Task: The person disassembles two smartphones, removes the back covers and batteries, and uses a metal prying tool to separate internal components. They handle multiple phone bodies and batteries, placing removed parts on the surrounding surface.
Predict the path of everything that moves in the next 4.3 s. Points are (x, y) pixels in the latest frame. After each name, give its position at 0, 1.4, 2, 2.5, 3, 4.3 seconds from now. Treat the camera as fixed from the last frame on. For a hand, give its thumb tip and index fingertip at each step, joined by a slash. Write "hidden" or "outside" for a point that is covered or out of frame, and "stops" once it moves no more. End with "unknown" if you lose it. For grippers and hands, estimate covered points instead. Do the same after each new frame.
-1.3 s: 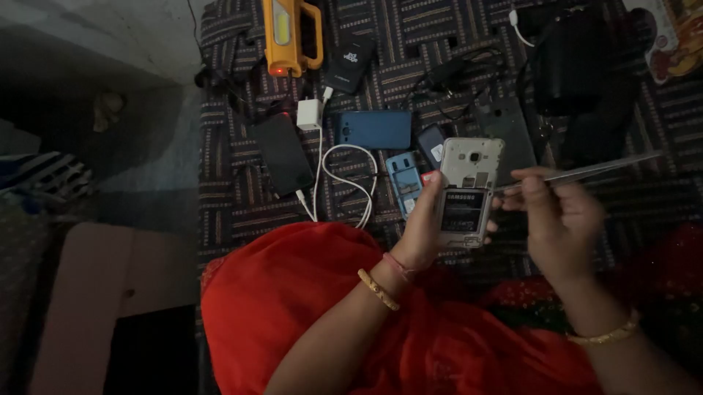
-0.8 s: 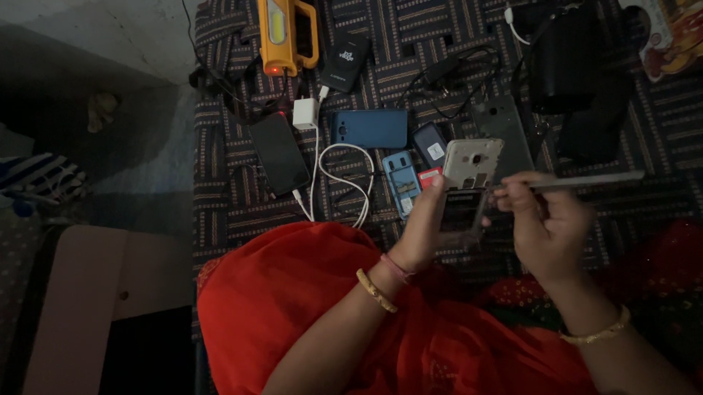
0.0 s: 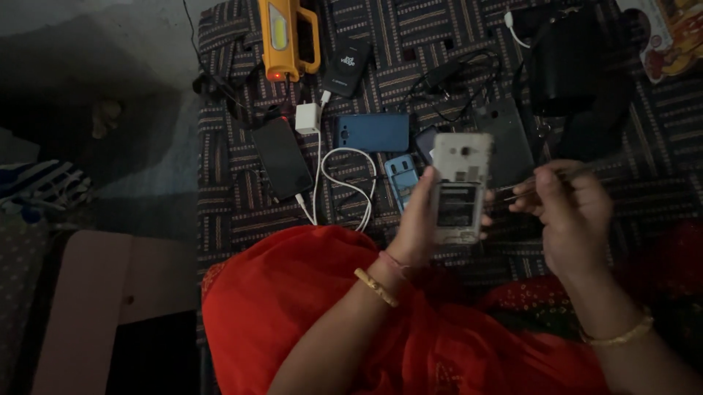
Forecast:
white Samsung phone body: (460, 189) (407, 143) (473, 192) (477, 192) (482, 197) (443, 185)
Samsung battery: (457, 207) (413, 163) (468, 212) (470, 212) (473, 217) (445, 199)
metal prying tool: (544, 182) (496, 216) (587, 177) (594, 180) (585, 180) (555, 181)
left hand: (427, 169)/(476, 175) (375, 140)/(425, 132) (440, 177)/(488, 185) (443, 177)/(489, 183) (452, 183)/(484, 173) (405, 165)/(462, 166)
right hand: (546, 173)/(536, 174) (467, 236)/(457, 245) (536, 182)/(528, 181) (536, 186)/(528, 185) (529, 187)/(521, 186) (514, 197)/(499, 196)

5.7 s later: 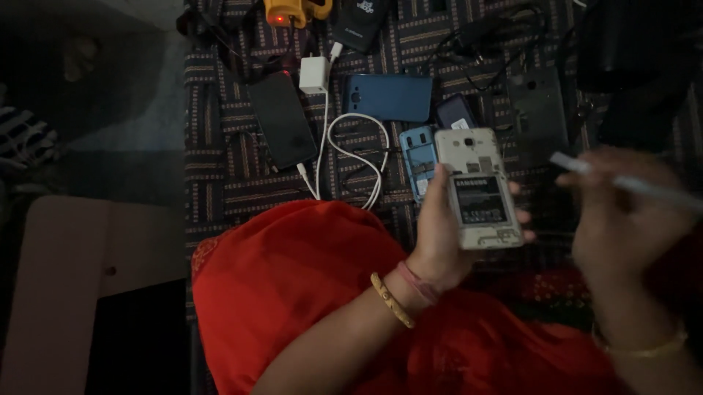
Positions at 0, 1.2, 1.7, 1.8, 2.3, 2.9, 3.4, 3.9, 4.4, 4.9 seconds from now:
white Samsung phone body: (478, 189) (484, 175) (489, 175) (489, 176) (494, 186) (490, 184) (491, 184) (487, 185) (484, 205) (457, 164)
Samsung battery: (480, 201) (485, 193) (489, 196) (489, 196) (492, 201) (487, 198) (489, 199) (486, 199) (508, 163) (518, 178)
metal prying tool: (628, 183) (591, 250) (582, 272) (586, 266) (583, 252) (565, 237) (584, 247) (580, 282) (633, 203) (678, 137)
left hand: (437, 164)/(503, 166) (444, 150)/(505, 156) (450, 154)/(508, 161) (451, 152)/(509, 163) (461, 161)/(510, 178) (457, 157)/(503, 176) (461, 157)/(509, 174) (455, 158)/(505, 175) (453, 171)/(503, 185) (421, 140)/(477, 142)
right hand: (587, 165)/(583, 165) (520, 242)/(518, 231) (514, 245)/(508, 243) (517, 243)/(512, 241) (518, 240)/(511, 241) (516, 226)/(507, 225) (516, 225)/(508, 231) (510, 234)/(498, 237) (585, 153)/(574, 159) (646, 135)/(633, 133)

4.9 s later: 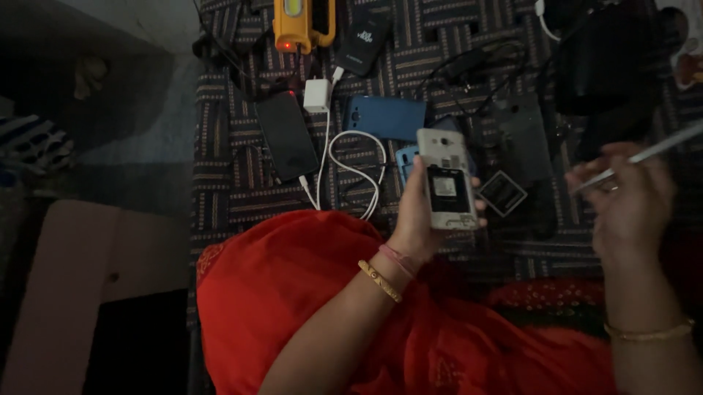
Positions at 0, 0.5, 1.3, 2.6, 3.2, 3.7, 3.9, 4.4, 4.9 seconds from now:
white Samsung phone body: (447, 180) (439, 171) (486, 207) (500, 180) (493, 182) stops
Samsung battery: (502, 193) (509, 185) (589, 145) (540, 163) (536, 161) hidden hidden hidden (530, 165)
metal prying tool: (639, 157) (518, 175) (642, 134) (573, 151) (568, 146) (541, 144) (542, 143) (551, 145) outside
small navy phone back cover: (448, 123) (448, 123) (448, 123) (448, 123) (448, 123) (447, 114) (449, 115) (458, 136) (445, 144)
left hand: (414, 158)/(465, 160) (410, 150)/(455, 150) (464, 184)/(490, 194) (516, 200)/(493, 165) (474, 165)/(452, 141) (467, 157)/(453, 136) (475, 145)/(448, 113) (470, 153)/(461, 128) (418, 124)/(410, 87)
right hand: (613, 155)/(602, 153) (504, 199)/(523, 173) (598, 139)/(591, 139) (555, 165)/(554, 155) (543, 154)/(543, 143) (522, 158)/(519, 149) (522, 156)/(521, 145) (532, 155)/(532, 148) (693, 117)/(677, 122)

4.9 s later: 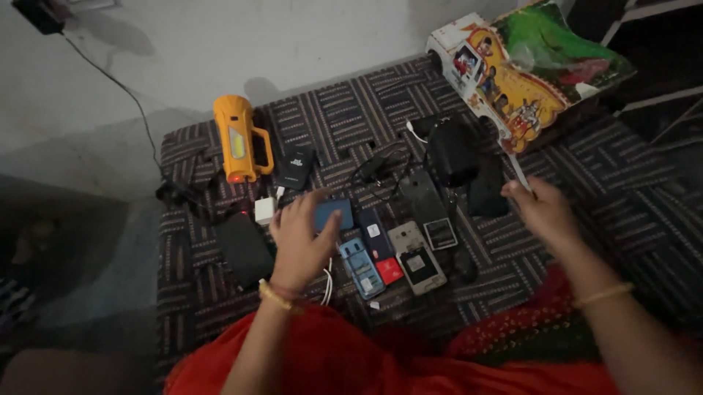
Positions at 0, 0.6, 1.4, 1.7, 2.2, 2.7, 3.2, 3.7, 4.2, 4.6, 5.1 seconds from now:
metal prying tool: (518, 172) (511, 186) (499, 208) (441, 232) (412, 250) (460, 209) (449, 227) stops
black smartphone body: (487, 190) (484, 180) (472, 193) (410, 226) (375, 248) (328, 269) (334, 271) (348, 253) (353, 252) (358, 254) (359, 255)
dark phone case with rainbow print: (487, 190) (484, 180) (472, 193) (410, 226) (375, 248) (329, 269) (336, 270) (348, 253) (353, 252) (358, 254) (359, 255)
black phone screen panel: hidden hidden (475, 192) (414, 225) (380, 250) hidden hidden hidden (355, 253) (360, 256) (361, 256)
left hand: (336, 218)/(326, 195) (361, 234)/(345, 210) (355, 251)/(345, 228) (356, 244)/(363, 234) (347, 229)/(359, 228) (314, 237)/(330, 231) (309, 237)/(334, 236) (311, 235)/(339, 236) (318, 230)/(337, 230) (331, 227)/(344, 228) (334, 227)/(344, 224)
right hand: (513, 185)/(510, 190) (471, 206)/(514, 181) (473, 220)/(482, 228) (424, 248)/(438, 260) (401, 265)/(406, 274) (455, 221)/(463, 214) (380, 294)/(382, 250) (387, 278)/(383, 267) (393, 285)/(383, 259) (390, 297)/(386, 294) (390, 298)/(402, 301)

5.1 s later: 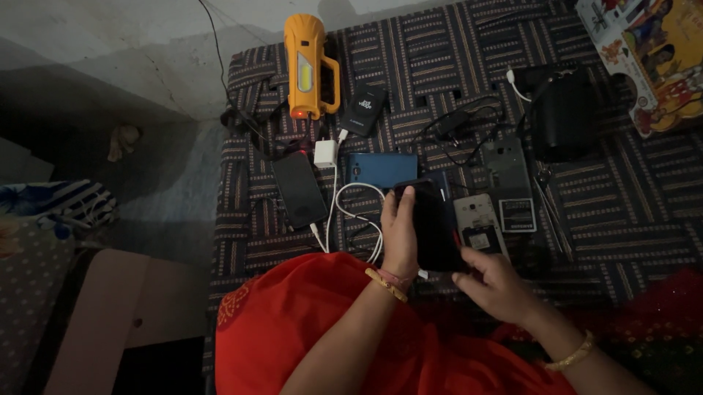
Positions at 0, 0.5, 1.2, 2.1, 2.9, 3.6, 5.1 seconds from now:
black smartphone body: (431, 226) (430, 230) (434, 234) (421, 238) (429, 237) (439, 241) (441, 242)
dark phone case with rainbow print: (431, 226) (430, 230) (434, 234) (424, 235) (431, 236) (442, 238) (485, 203)
black phone screen panel: (431, 226) (430, 230) (434, 234) hidden hidden hidden (443, 239)
left hand: (407, 190)/(417, 187) (405, 192)/(415, 184) (397, 181)/(429, 185) (367, 194)/(416, 200) (402, 193)/(427, 210) (410, 195)/(434, 212) (430, 229)/(468, 220)
right hand: (454, 276)/(467, 282) (457, 281)/(464, 280) (470, 272)/(457, 251) (448, 281)/(450, 256) (454, 270)/(451, 246) (464, 264)/(462, 248) (507, 219)/(505, 215)

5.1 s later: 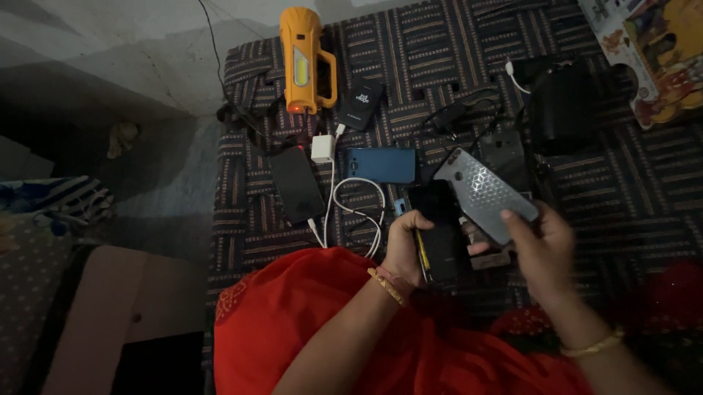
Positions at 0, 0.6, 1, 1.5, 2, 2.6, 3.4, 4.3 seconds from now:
black smartphone body: (439, 235) (428, 226) (427, 225) (423, 227) (421, 228) (419, 229) (420, 226) (419, 222)
dark phone case with rainbow print: (484, 195) (640, 167) (625, 181) (612, 191) stops
black phone screen panel: (442, 233) (431, 223) (429, 223) (425, 225) (421, 226) (419, 228) (421, 225) (463, 198)
left hand: (429, 222)/(467, 212) (416, 208)/(451, 197) (417, 210)/(436, 189) (402, 192)/(429, 188) (389, 187)/(429, 187) (377, 189)/(427, 185) (379, 188)/(430, 184) (378, 188)/(435, 185)
right hand: (506, 211)/(505, 207) (664, 191)/(646, 187) (620, 192)/(650, 196) (490, 216)/(525, 177) (417, 288)/(419, 238) (424, 279)/(420, 245) (429, 272)/(425, 245) (504, 215)/(488, 208)

